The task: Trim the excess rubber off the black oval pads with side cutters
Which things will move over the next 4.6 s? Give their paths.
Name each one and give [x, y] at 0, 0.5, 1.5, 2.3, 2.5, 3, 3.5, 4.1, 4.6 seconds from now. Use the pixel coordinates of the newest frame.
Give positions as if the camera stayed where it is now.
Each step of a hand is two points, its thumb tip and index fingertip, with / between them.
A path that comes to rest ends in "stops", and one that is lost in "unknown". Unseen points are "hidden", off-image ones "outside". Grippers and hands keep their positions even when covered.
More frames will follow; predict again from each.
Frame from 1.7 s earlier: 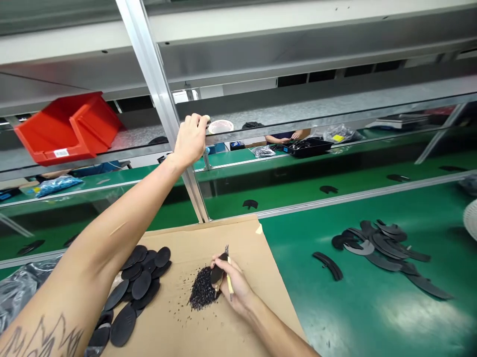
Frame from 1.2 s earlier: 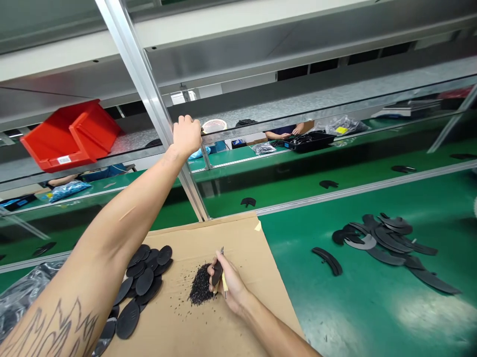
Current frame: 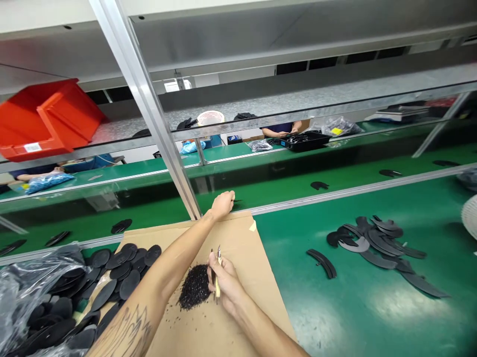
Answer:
yellow-handled side cutters: [218, 276] [215, 270] [196, 271] [198, 269] [195, 272] [194, 280] stops
black oval pad: [213, 273] [198, 267] [179, 276] [178, 271] [176, 273] [173, 280] stops
black curved plastic piece: [236, 202] [174, 239] [176, 278] [175, 277] [173, 279] [172, 279] [171, 281] stops
left hand: [236, 201]/[236, 199] [169, 230]/[170, 236] [183, 284]/[188, 266] [180, 273]/[183, 263] [178, 274]/[181, 265] [179, 279]/[181, 268] [176, 279]/[182, 265] [175, 281]/[182, 272] [177, 282]/[182, 269]
right hand: [208, 249]/[210, 263] [195, 258]/[202, 251] [185, 272]/[178, 264] [182, 273]/[184, 266] [182, 272]/[184, 273] [184, 278]/[180, 281] [180, 281]/[176, 283] [174, 286]/[180, 286] [179, 282]/[178, 284]

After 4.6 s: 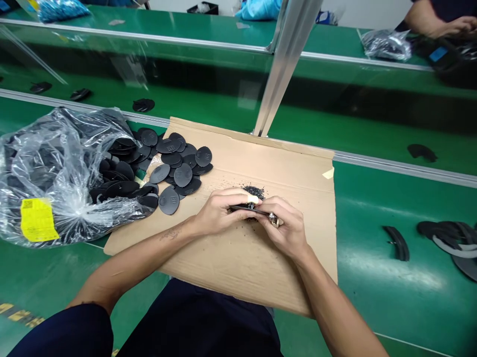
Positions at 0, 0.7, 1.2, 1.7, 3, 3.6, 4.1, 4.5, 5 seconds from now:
yellow-handled side cutters: [274, 219] [296, 202] [291, 199] [280, 210] [270, 210] [271, 213] [262, 206] [266, 206] [274, 220]
left hand: [257, 213]/[263, 202] [254, 207]/[258, 197] [254, 208]/[260, 194] [241, 200]/[263, 203] [254, 212]/[260, 203] [254, 214]/[259, 207] [253, 213]/[256, 208] [252, 209]/[254, 201] [236, 196]/[248, 196]
right hand: [255, 212]/[253, 213] [274, 198]/[289, 185] [274, 195]/[275, 183] [260, 206]/[262, 205] [262, 206]/[257, 200] [269, 208]/[257, 206] [272, 205]/[261, 200] [261, 206]/[256, 200] [260, 210]/[256, 213]

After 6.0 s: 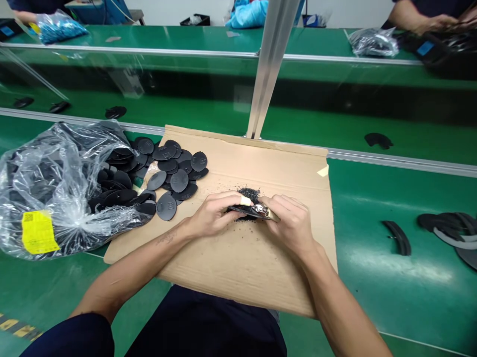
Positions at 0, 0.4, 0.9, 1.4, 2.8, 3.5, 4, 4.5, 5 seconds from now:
yellow-handled side cutters: [265, 211] [264, 207] [270, 208] [266, 205] [255, 211] [350, 191] [348, 212] [328, 269] [387, 331]
black oval pad: [245, 210] [245, 208] [246, 207] [237, 171] hidden hidden hidden hidden hidden
black curved plastic piece: hidden hidden outside outside outside [365, 177] [294, 258] [294, 258] [291, 262]
black curved plastic piece: [241, 208] [241, 206] [242, 205] [233, 169] hidden hidden hidden hidden hidden
left hand: [244, 210]/[253, 208] [245, 212]/[254, 204] [252, 207]/[258, 198] [233, 163]/[237, 165] outside [349, 169]/[333, 161] [277, 242]/[278, 231] [295, 243]/[285, 242] [292, 246]/[299, 260]
right hand: [269, 203]/[256, 201] [270, 203]/[259, 203] [257, 205]/[258, 207] [260, 199]/[257, 195] [253, 214]/[259, 211] [342, 183]/[344, 173] [325, 214]/[324, 200] [441, 335]/[319, 234] [448, 319]/[408, 295]

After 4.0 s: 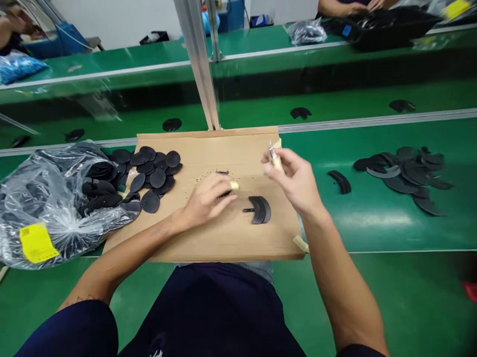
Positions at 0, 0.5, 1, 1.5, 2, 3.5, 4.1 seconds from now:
yellow-handled side cutters: [275, 159] [260, 195] [293, 217] [296, 228] [289, 227] stops
black curved plastic piece: [259, 209] [259, 209] [258, 215] [260, 223] [262, 230] [266, 231] [257, 232]
left hand: [237, 197]/[238, 189] [242, 188]/[241, 194] [257, 202]/[265, 212] [259, 218]/[270, 217] [264, 231]/[266, 220] [264, 228]/[263, 227] [255, 232]/[250, 230]
right hand: [259, 163]/[262, 156] [302, 198]/[259, 179] [306, 189]/[307, 195] [339, 202]/[306, 215] [322, 206]/[303, 219] [320, 214]/[299, 228] [327, 209]/[305, 222]

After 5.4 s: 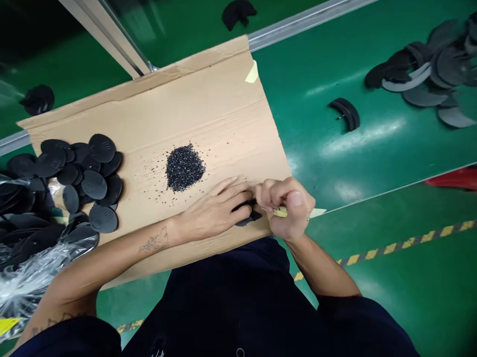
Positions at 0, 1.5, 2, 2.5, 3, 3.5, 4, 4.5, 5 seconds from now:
yellow-handled side cutters: [279, 211] hidden hidden hidden [89, 67] [111, 66] [114, 85] [126, 77] [91, 59]
black curved plastic piece: [248, 215] hidden hidden hidden [254, 209] [191, 145] [169, 145] [161, 138] [149, 113]
left hand: [243, 209]/[246, 211] [252, 192]/[248, 185] unknown
right hand: [298, 186]/[279, 207] [122, 92]/[146, 104] unknown

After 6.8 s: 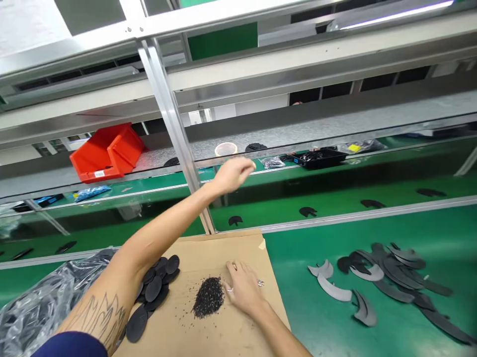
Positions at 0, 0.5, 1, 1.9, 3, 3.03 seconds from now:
yellow-handled side cutters: [257, 283] [253, 284] [253, 292] [254, 316] [253, 312] [252, 311]
black oval pad with curved plastic pieces: [256, 148] [252, 147] [234, 277] [235, 336] [229, 320] [228, 319]
left hand: [251, 169]/[252, 173] [244, 147]/[247, 146] [224, 264]/[230, 270] [226, 325]/[238, 330] [225, 304]/[233, 312] [224, 298]/[231, 312]
right hand: [227, 280]/[225, 266] [224, 283]/[223, 269] [225, 263]/[223, 252] [264, 277]/[262, 297] [237, 299]/[243, 313] [237, 298]/[244, 313]

